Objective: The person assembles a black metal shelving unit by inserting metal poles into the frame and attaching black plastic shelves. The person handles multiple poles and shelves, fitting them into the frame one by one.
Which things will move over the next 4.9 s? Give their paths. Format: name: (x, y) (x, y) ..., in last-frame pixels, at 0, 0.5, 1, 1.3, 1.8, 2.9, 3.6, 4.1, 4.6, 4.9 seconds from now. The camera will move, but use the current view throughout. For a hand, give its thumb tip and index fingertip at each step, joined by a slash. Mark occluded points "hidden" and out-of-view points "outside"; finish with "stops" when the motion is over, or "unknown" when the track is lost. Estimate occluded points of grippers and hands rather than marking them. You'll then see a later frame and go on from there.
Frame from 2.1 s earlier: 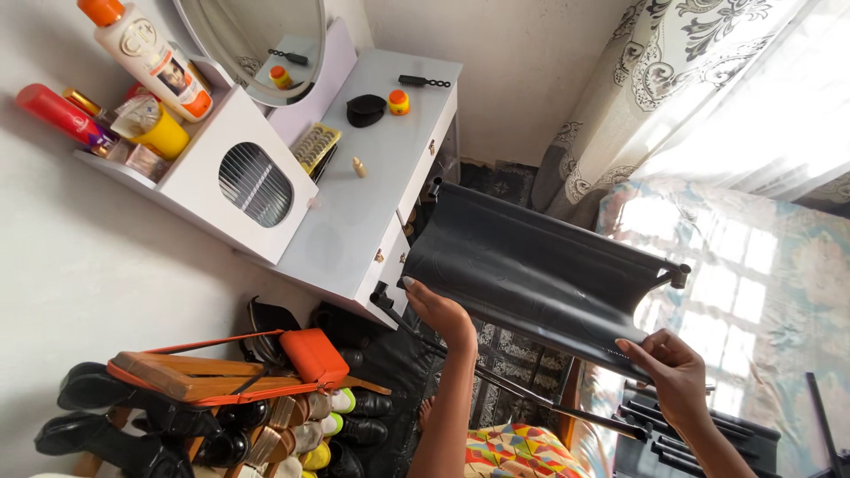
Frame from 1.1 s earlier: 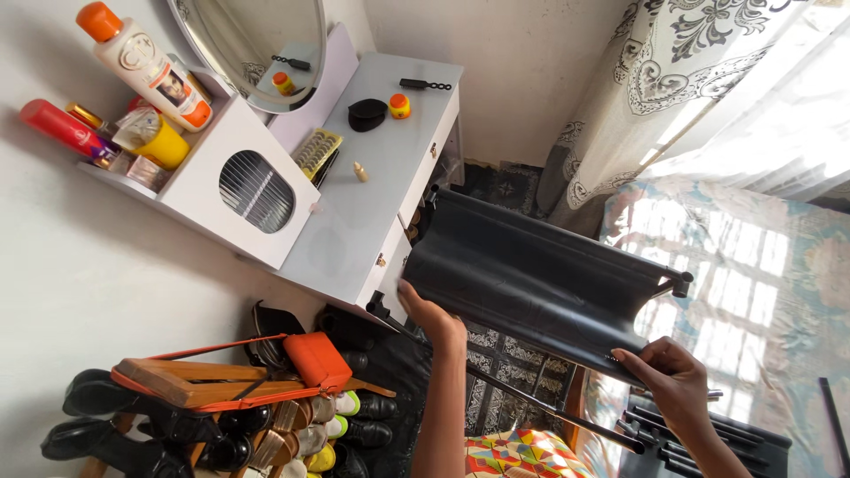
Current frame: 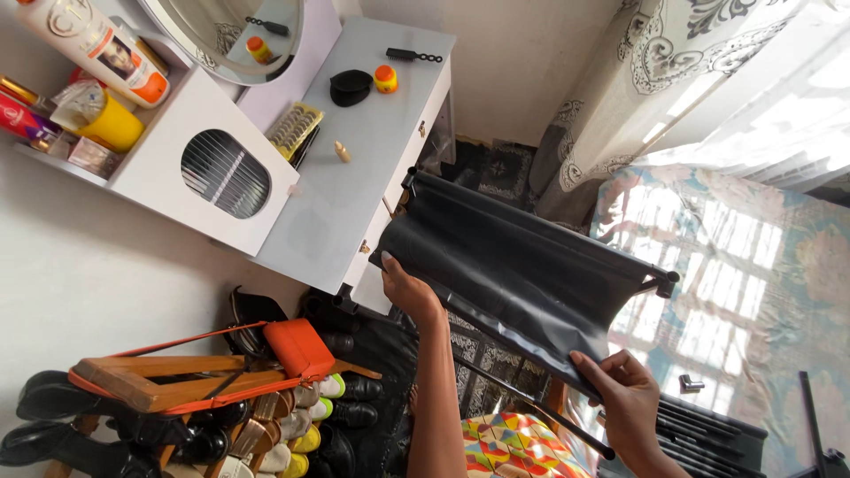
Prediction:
black metal rack with fitted shelf: (511, 272) (503, 275) (513, 278) (514, 275) (522, 274) (513, 285) (514, 289) (512, 289) (491, 289) (494, 292)
left hand: (384, 257)/(390, 255) (396, 262)/(400, 261) (396, 275)/(395, 274) (403, 280)/(400, 279) (370, 345)/(387, 325) (343, 304)/(352, 276) (356, 316)/(353, 277) (373, 310)/(358, 276) (385, 342)/(342, 334) (547, 389)/(553, 397)
right hand: (583, 360)/(598, 374) (576, 353)/(591, 366) (659, 344)/(616, 366) (623, 332)/(615, 354) (620, 331)/(644, 341) (621, 341)/(643, 353) (629, 350)/(650, 369) (619, 359)/(641, 384) (628, 372)/(605, 378) (631, 404)/(608, 386)

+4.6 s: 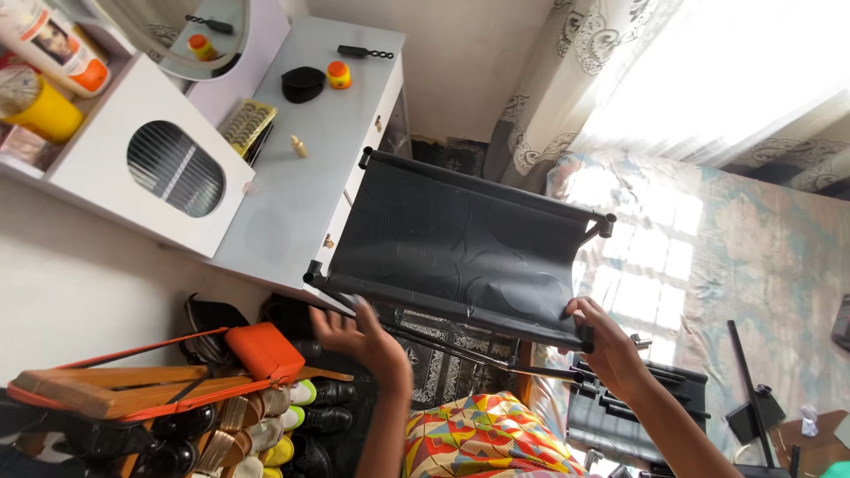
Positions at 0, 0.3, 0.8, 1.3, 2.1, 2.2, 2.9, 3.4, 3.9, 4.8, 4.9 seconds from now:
black metal rack with fitted shelf: (460, 250) (462, 251) (469, 245) (462, 249) (466, 248) (466, 248) (467, 250) (462, 252) (463, 243) (479, 260) (476, 265)
left hand: (364, 305)/(321, 305) (517, 330)/(524, 339) (525, 323)/(529, 328) (547, 339)/(553, 347) (548, 339)/(553, 347) (548, 340)/(551, 343) (552, 343)/(555, 344) (535, 357)/(531, 351) (278, 261)/(271, 250) (357, 280)/(355, 278) (359, 294)/(353, 282)
right hand: (586, 305)/(567, 316) (590, 332)/(570, 323) (594, 356)/(576, 323) (557, 381)/(553, 359) (553, 367)/(546, 354) (559, 371)/(549, 349) (575, 350)/(550, 346) (576, 357)/(546, 348) (592, 333)/(568, 329) (591, 327)/(591, 313) (596, 338)/(598, 319)

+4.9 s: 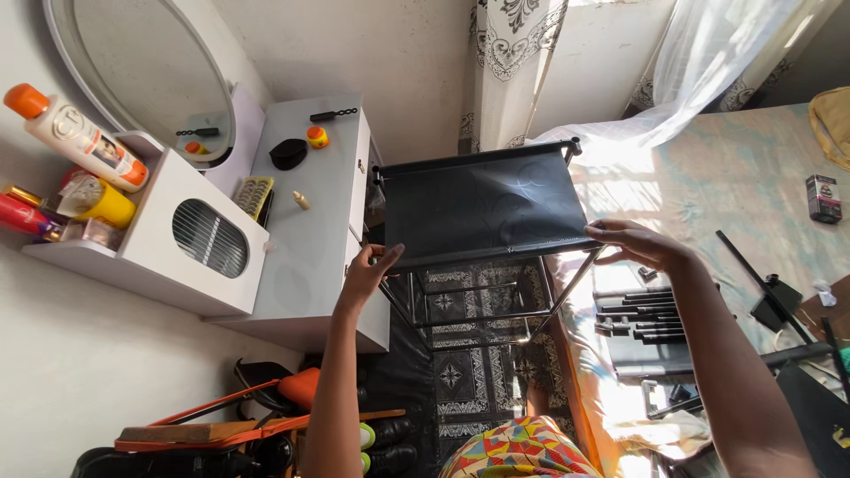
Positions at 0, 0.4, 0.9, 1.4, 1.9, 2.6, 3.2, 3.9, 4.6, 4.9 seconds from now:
left hand: (400, 250)/(391, 258) (397, 268)/(382, 252) (405, 267)/(383, 253) (393, 254)/(374, 247) (477, 272)/(489, 259) (435, 260)/(432, 251) (345, 222)/(376, 231) (361, 225)/(386, 242) (379, 224)/(390, 244) (396, 225)/(392, 226)
right hand: (590, 230)/(591, 226) (586, 249)/(574, 236) (585, 236)/(573, 237) (578, 244)/(576, 244) (539, 268)/(539, 243) (594, 234)/(585, 231) (587, 203)/(563, 244) (569, 198)/(582, 234) (583, 199)/(586, 224) (607, 204)/(588, 225)

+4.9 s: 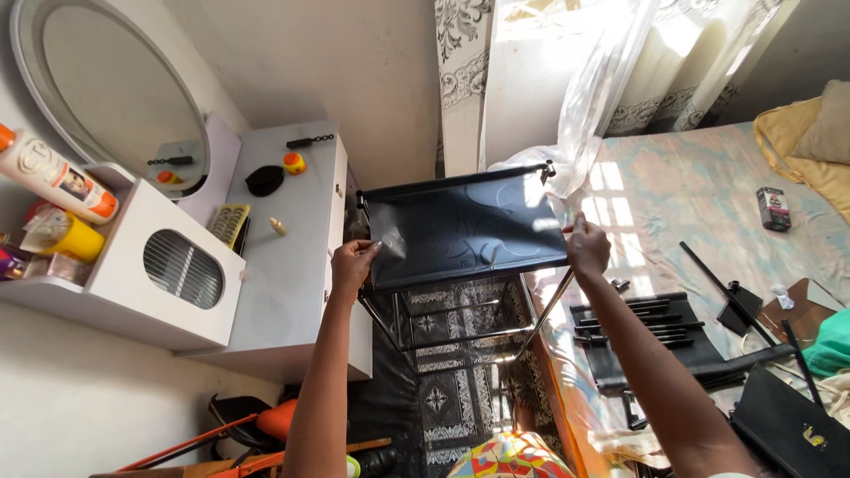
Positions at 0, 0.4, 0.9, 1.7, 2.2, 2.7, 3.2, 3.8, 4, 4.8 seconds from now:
black metal rack with fitted shelf: (462, 228) (457, 226) (454, 224) (455, 230) (441, 226) (452, 227) (460, 232) (443, 221) stops
left hand: (379, 243)/(376, 245) (376, 238)/(376, 243) (368, 249)/(371, 271) (375, 243)/(377, 246) (345, 235)/(369, 248) (339, 242)/(371, 251) (335, 261)/(363, 255) (434, 377)/(413, 374) outside (517, 398)/(512, 389)
right hand: (581, 213)/(565, 235) (575, 202)/(562, 221) (569, 209)/(571, 225) (550, 218)/(562, 240) (572, 214)/(563, 218) (574, 206)/(559, 219) (589, 263)/(583, 255) outside/(525, 477) (537, 466)/outside (594, 436)/(588, 441)

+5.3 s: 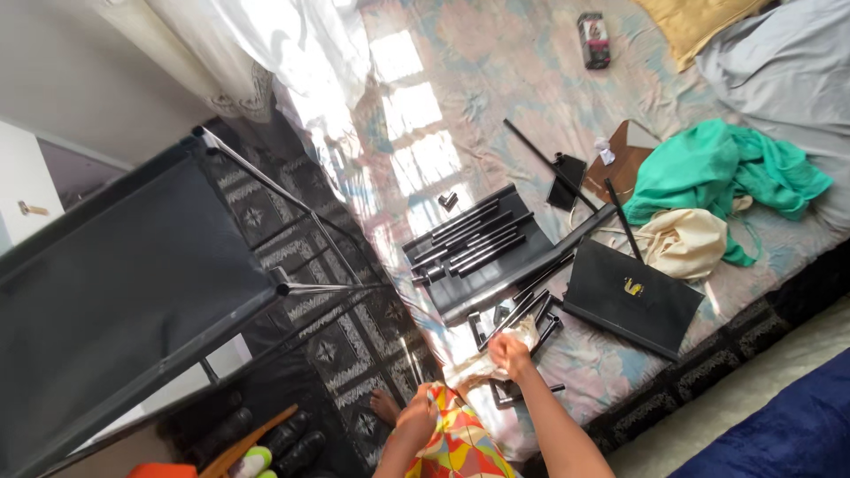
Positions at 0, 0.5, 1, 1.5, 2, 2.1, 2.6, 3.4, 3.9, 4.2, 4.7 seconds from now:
black plastic shelf panel: (481, 255) (483, 244) (542, 272) (474, 357) (442, 408) (436, 415) (408, 422) (428, 425) (432, 408) (443, 403) (482, 383)
left hand: (436, 401)/(431, 380) (408, 400)/(398, 384) (416, 397)/(410, 380) (420, 373)/(423, 374) (386, 436)/(387, 424) (381, 448)/(382, 439) (346, 469)/(352, 458) (386, 469)/(384, 463) (401, 459)/(396, 443) (419, 445)/(409, 431) (422, 418)/(422, 408)
right hand: (494, 326)/(489, 324) (485, 269)/(486, 272) (541, 286)/(541, 278) (503, 365)/(487, 352) (502, 438)/(500, 428) (494, 437)/(497, 430) (471, 467)/(471, 448) (480, 458)/(483, 455) (509, 438)/(508, 425) (488, 440)/(486, 432) (534, 397)/(529, 390)

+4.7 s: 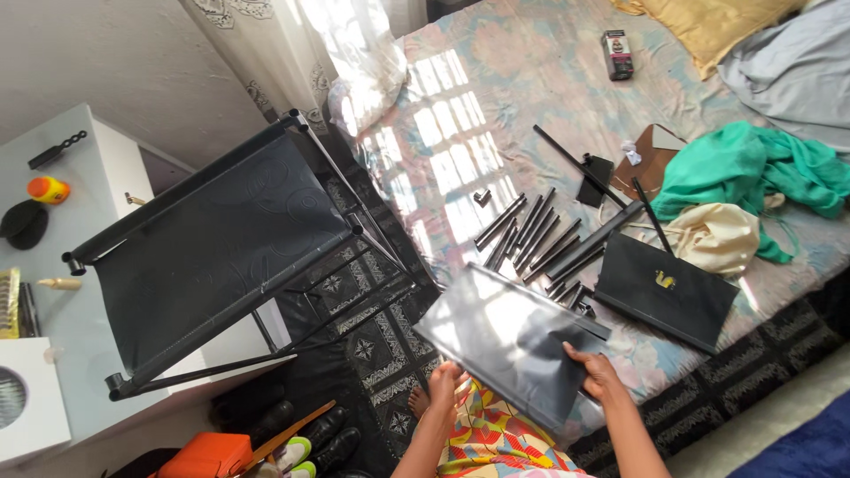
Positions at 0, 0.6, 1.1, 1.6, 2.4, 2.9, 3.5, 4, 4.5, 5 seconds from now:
black metal rack with fitted shelf: (219, 250) (219, 250) (219, 250) (231, 252) (227, 220) (227, 220) (234, 276) (257, 263) (257, 271) (253, 272)
black plastic shelf panel: (511, 345) (533, 315) (526, 304) stops
short black metal pole: (501, 222) (501, 222) (501, 222) (501, 222) (489, 208) (490, 202) (393, 210) (370, 190) (362, 183) (361, 186)
left hand: (457, 365)/(457, 358) (374, 354)/(364, 353) (378, 286)/(365, 269) (381, 229)/(356, 221) (491, 358)/(479, 320) (480, 306)/(463, 265) (287, 165)/(268, 128) (320, 149)/(325, 135) stops
right hand: (563, 343)/(557, 339) (574, 296)/(600, 288) (439, 273)/(435, 266) (388, 255)/(371, 245) (477, 220)/(463, 213) (485, 202)/(485, 196) (379, 206)/(380, 194) (355, 196)/(357, 177) stops

